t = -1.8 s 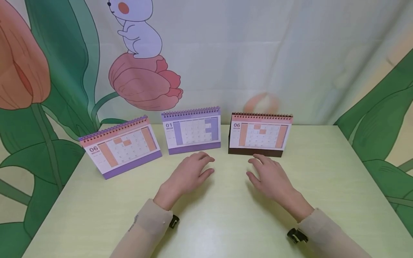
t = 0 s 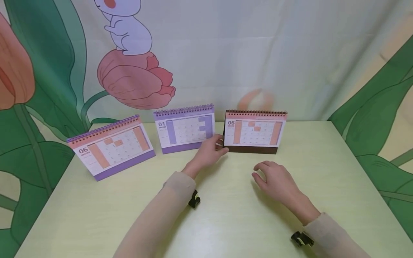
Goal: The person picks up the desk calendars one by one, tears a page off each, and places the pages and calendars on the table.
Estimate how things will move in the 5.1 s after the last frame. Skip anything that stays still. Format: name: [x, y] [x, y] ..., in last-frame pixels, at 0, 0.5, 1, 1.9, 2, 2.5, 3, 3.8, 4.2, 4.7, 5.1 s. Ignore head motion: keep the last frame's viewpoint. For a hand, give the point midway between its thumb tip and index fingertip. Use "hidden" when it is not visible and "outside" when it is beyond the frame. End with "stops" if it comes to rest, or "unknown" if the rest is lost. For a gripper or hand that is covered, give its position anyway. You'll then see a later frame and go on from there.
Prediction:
pink desk calendar with brown base: [254, 132] [254, 132] [254, 132] [252, 130] [251, 130] [249, 133] [251, 140] [253, 147] stops
pink June calendar page: [254, 130] [254, 131] [254, 131] [252, 128] [251, 127] [249, 128] [252, 135] [254, 143] stops
left hand: [220, 142] [222, 140] [222, 140] [224, 144] [224, 143] [222, 145] [221, 151] [220, 159] stops
right hand: [244, 168] [246, 168] [249, 168] [251, 169] [251, 169] [247, 165] [243, 156] [232, 148] stops

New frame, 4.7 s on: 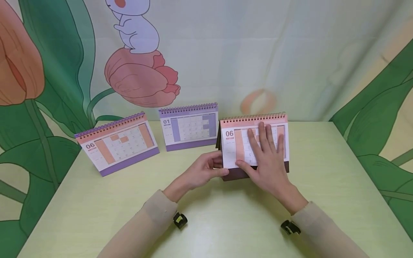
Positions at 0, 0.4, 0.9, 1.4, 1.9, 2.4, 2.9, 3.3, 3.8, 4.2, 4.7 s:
pink desk calendar with brown base: [254, 146] [255, 146] [251, 144] [248, 142] [248, 143] [250, 147] [249, 144] [248, 142] [246, 141] [244, 141] [242, 143]
pink June calendar page: [255, 140] [255, 140] [251, 139] [248, 137] [249, 139] [251, 141] [250, 137] stops
left hand: [224, 160] [222, 159] [218, 156] [215, 155] [215, 155] [216, 158] [217, 156] [215, 153] [214, 151] stops

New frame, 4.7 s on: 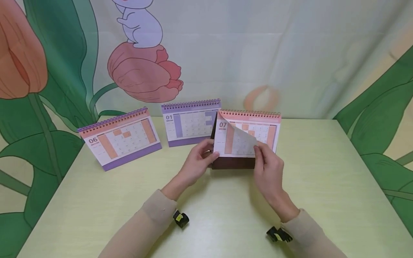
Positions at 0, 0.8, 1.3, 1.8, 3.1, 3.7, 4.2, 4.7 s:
pink desk calendar with brown base: [245, 140] [243, 145] [242, 145] [242, 146] [219, 145] [217, 146] [217, 148] [205, 142]
pink June calendar page: [250, 133] [250, 139] [251, 140] [254, 139] [293, 121] [298, 123] [296, 128] [314, 117]
left hand: [213, 147] [209, 150] [208, 150] [208, 149] [189, 149] [184, 149] [185, 153] [174, 149]
right hand: [243, 144] [245, 147] [247, 144] [250, 143] [296, 120] [303, 120] [302, 122] [316, 120]

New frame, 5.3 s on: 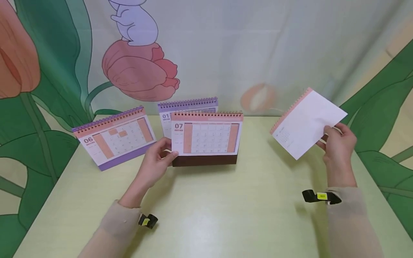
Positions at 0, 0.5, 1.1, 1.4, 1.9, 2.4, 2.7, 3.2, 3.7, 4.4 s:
pink desk calendar with brown base: [206, 138] [208, 136] [210, 138] [210, 138] [211, 138] [211, 138] [212, 139] [212, 139] [215, 140] [226, 140]
pink June calendar page: [308, 123] [308, 126] [313, 122] [311, 118] [310, 120] [305, 134] [316, 142] [318, 145] [316, 148] [316, 149]
left hand: [177, 147] [179, 147] [180, 148] [181, 148] [182, 148] [183, 148] [184, 148] [184, 149] [187, 150] [196, 148]
right hand: [309, 125] [309, 126] [308, 121] [305, 123] [302, 126] [296, 134] [291, 138] [287, 142] [284, 142] [280, 145]

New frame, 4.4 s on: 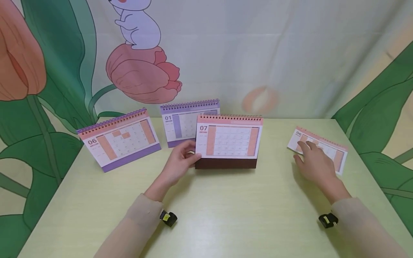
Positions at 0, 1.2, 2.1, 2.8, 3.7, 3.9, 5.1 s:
pink desk calendar with brown base: [228, 141] [248, 131] [254, 129] [255, 123] stops
left hand: [198, 149] [216, 139] [221, 136] [222, 132] [217, 134] [213, 137] [170, 140]
right hand: [282, 146] [271, 157] [262, 161] [260, 162] [256, 162] [256, 163] [254, 166]

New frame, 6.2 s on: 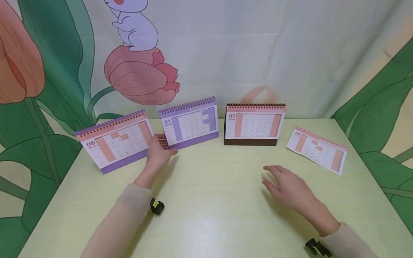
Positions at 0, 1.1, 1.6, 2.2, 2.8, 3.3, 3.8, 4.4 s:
purple January desk calendar: [190, 123] [192, 125] [190, 122] [189, 119] [187, 121] [188, 128] [189, 135] [198, 143]
left hand: [171, 142] [175, 143] [175, 142] [178, 138] [173, 139] [170, 145] [169, 151] [174, 158]

